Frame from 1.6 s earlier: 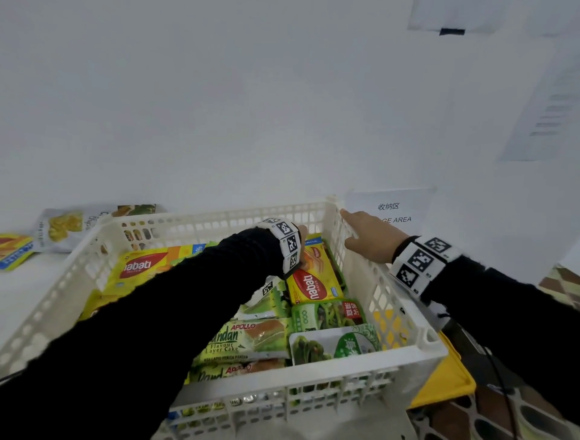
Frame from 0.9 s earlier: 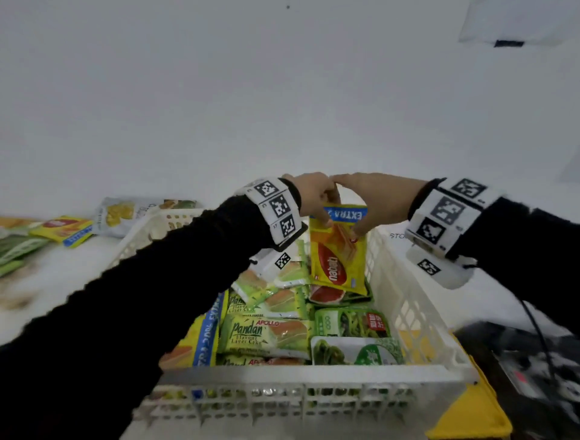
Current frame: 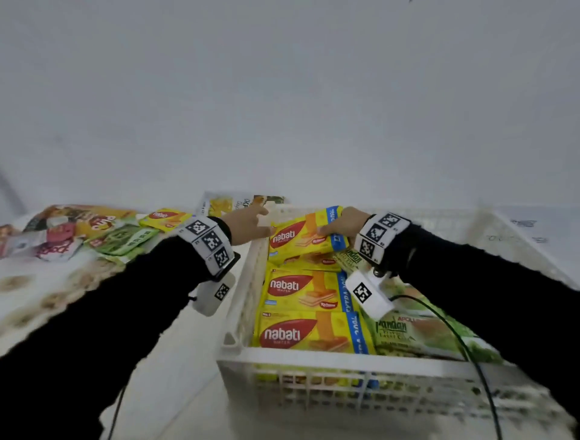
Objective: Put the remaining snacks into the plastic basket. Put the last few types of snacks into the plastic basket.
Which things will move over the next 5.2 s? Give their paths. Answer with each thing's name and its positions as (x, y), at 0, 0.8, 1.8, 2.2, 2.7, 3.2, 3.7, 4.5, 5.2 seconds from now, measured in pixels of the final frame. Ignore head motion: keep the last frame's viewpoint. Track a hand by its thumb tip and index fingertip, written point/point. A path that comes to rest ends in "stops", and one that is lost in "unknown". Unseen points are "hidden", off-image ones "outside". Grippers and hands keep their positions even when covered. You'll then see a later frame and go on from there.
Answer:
yellow Nabati wafer pack: (306, 234) (308, 247) (308, 247) (308, 247) (308, 247) (308, 247) (308, 247) hidden hidden
green Pandan cake packet: (375, 277) (388, 278) (383, 275) (398, 259) (410, 300) (412, 342) (404, 341) hidden hidden
green vegetable snack packet: (122, 239) (122, 239) (122, 239) (122, 239) (122, 239) (122, 239) (122, 239) (122, 239) (103, 236)
left hand: (274, 230)/(265, 212) (274, 229)/(269, 205) (273, 232)/(271, 204) (273, 231)/(272, 204) (274, 231)/(273, 203) (273, 229)/(271, 204) (264, 231)/(264, 220) outside outside
right hand: (315, 232)/(339, 224) (376, 256)/(390, 247) (402, 280)/(373, 258) (406, 258)/(395, 247) (406, 287)/(380, 279) (409, 344)/(377, 326) (394, 346)/(389, 357) (57, 228)/(65, 207) (69, 255)/(101, 235)

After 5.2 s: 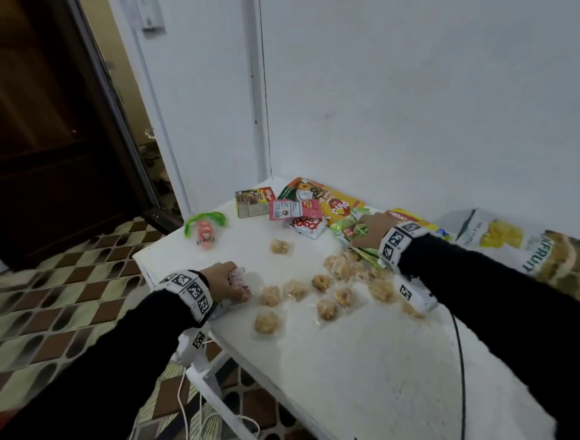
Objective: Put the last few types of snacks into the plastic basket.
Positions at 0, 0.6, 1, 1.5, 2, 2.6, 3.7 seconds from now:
white snack packet with red-brown print: (237, 283) (278, 230) hidden hidden hidden (312, 198) (333, 232)
pink snack pouch: (295, 210) (295, 210) (313, 214) (315, 225) (313, 227) (312, 225) (328, 264)
red and white Popo packet: (307, 226) (307, 226) (307, 226) (315, 230) (315, 233) (328, 184) (348, 227)
green Pandan cake packet: hidden hidden hidden (407, 221) (411, 232) (415, 212) (379, 246)
green vegetable snack packet: (353, 227) (370, 228) (379, 228) (391, 229) (395, 233) (393, 212) (364, 254)
yellow Nabati wafer pack: (417, 223) (417, 223) hidden hidden hidden (414, 232) (385, 269)
green Pandan cake packet: hidden hidden (346, 225) (346, 225) (346, 225) (346, 225) (352, 210)
green Pandan cake packet: hidden hidden (365, 221) (365, 221) (365, 221) (365, 221) (371, 209)
left hand: (251, 299)/(237, 280) (295, 216)/(291, 216) (301, 227)/(317, 200) (307, 233)/(314, 211) (308, 238)/(312, 211) (336, 186)/(327, 194) (349, 215)/(338, 228)
right hand: (341, 243)/(360, 228) (335, 241)/(352, 223) (368, 210)/(372, 206) (405, 202)/(414, 208) (409, 212)/(414, 221) (412, 199)/(413, 195) (373, 225)/(377, 235)

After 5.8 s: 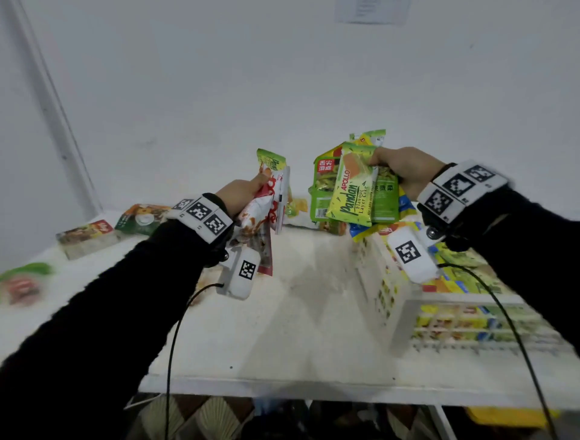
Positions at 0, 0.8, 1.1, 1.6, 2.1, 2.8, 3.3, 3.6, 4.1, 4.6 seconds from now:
white snack packet with red-brown print: (254, 215) (443, 194) (434, 216) (413, 261) (413, 261) (413, 261) (413, 261) (416, 268) (490, 228) outside
pink snack pouch: (261, 247) (432, 227) (421, 237) (415, 227) stops
red and white Popo packet: (274, 195) (446, 184) (440, 205) (434, 216) stops
green Pandan cake packet: (353, 184) (484, 224) (455, 247) (458, 269) (468, 273) (512, 298) (520, 299) stops
green vegetable snack packet: (333, 189) (474, 235) (485, 257) (478, 266) stops
yellow Nabati wafer pack: (385, 222) (522, 243) (503, 264) (506, 255) stops
green Pandan cake packet: (270, 163) (436, 159) (444, 194) (456, 211) stops
green Pandan cake packet: (367, 141) (478, 179) hidden hidden hidden hidden hidden hidden hidden hidden
left hand: (270, 169)/(266, 206) (451, 167)/(421, 189) (448, 191)/(418, 210) (437, 191)/(413, 196) (381, 206)/(364, 205) (376, 225)/(362, 207) (428, 226)/(419, 217) (437, 257)/(433, 251) (490, 217)/(494, 210) outside
right hand: (364, 168)/(369, 174) (486, 204)/(491, 211) (466, 232)/(469, 239) (470, 242)/(452, 232) (479, 262)/(457, 254) (524, 304)/(490, 299) (528, 250)/(498, 243) outside (576, 235)/(569, 218) (574, 234)/(576, 232)

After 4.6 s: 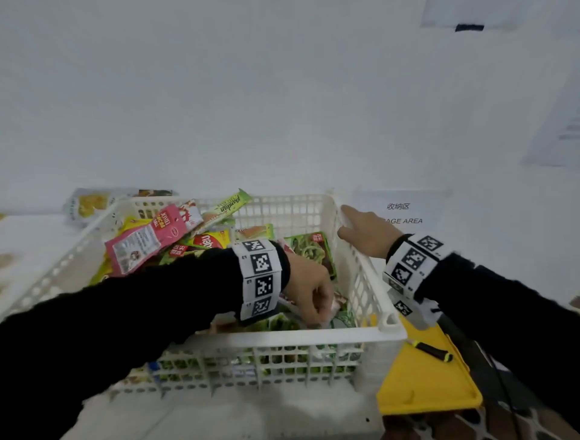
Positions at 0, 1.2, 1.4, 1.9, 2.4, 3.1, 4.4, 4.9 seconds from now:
green vegetable snack packet: (187, 281) (187, 281) (187, 281) (187, 281) (187, 281) hidden (178, 204) (223, 249)
yellow Nabati wafer pack: (207, 242) (207, 242) (224, 278) (243, 238) (121, 225) (89, 317) (110, 314) (110, 314)
green Pandan cake packet: (222, 210) (222, 210) (222, 210) hidden hidden hidden (232, 232) (247, 233)
left hand: (320, 320)/(320, 315) (223, 244)/(240, 242) (226, 245)/(236, 245) (243, 199)/(248, 199) (98, 152)/(108, 154) (92, 243)/(102, 223) (203, 222)/(220, 215) (226, 243)/(238, 217)
right hand: (338, 229)/(347, 225) (339, 228)/(342, 215) (339, 228)/(341, 209) (297, 206)/(303, 180) (162, 215)/(151, 195) (110, 307)/(122, 300) (271, 194)/(271, 171) (304, 241)/(310, 233)

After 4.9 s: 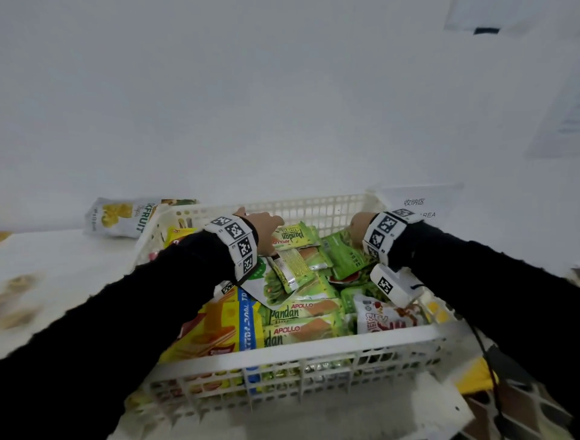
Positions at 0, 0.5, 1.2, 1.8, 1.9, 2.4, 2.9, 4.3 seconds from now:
green vegetable snack packet: (347, 252) (344, 268) (344, 268) (344, 268) (344, 268) (344, 268) hidden hidden
green Pandan cake packet: (292, 237) (289, 202) (262, 188) (243, 169) (234, 162) (244, 178) (251, 186) (294, 246)
green Pandan cake packet: (292, 269) (292, 269) (281, 254) (311, 207) (302, 222) (294, 243) (278, 239) hidden
white and green vegetable packet: (267, 283) (267, 283) (267, 283) (267, 283) (267, 283) (267, 283) (267, 283) (348, 264)
left hand: (277, 248)/(281, 221) (285, 223)/(277, 200) (242, 189)/(257, 191) (227, 172)/(226, 154) (217, 167)/(217, 149) (228, 181)/(232, 164) (234, 190)/(239, 172) (284, 242)/(290, 228)
right hand: (354, 240)/(355, 233) (338, 242)/(336, 231) (301, 265)/(280, 249) (291, 182)/(288, 177) (279, 200)/(279, 197) (297, 236)/(287, 233) (275, 242)/(276, 231) (346, 243)/(349, 240)

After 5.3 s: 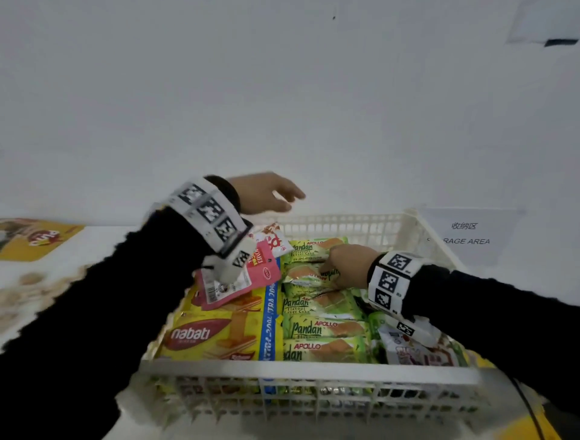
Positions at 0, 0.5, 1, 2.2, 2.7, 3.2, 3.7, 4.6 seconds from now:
pink snack pouch: (237, 275) (211, 279) (269, 229) (371, 279) (371, 279) (371, 279) (371, 279) hidden
red and white Popo packet: (274, 239) (274, 239) (274, 239) (274, 239) (268, 247) (395, 238) (378, 271) hidden
left hand: (290, 203)/(304, 193) (197, 237)/(199, 221) (204, 246)/(212, 221) stops
right hand: (331, 280)/(317, 267) (262, 260)/(286, 258) (323, 189)/(322, 185) (346, 231)/(356, 227) (278, 242)/(285, 230) (403, 219)/(394, 213) (379, 268)/(376, 254) (310, 259)/(298, 256)

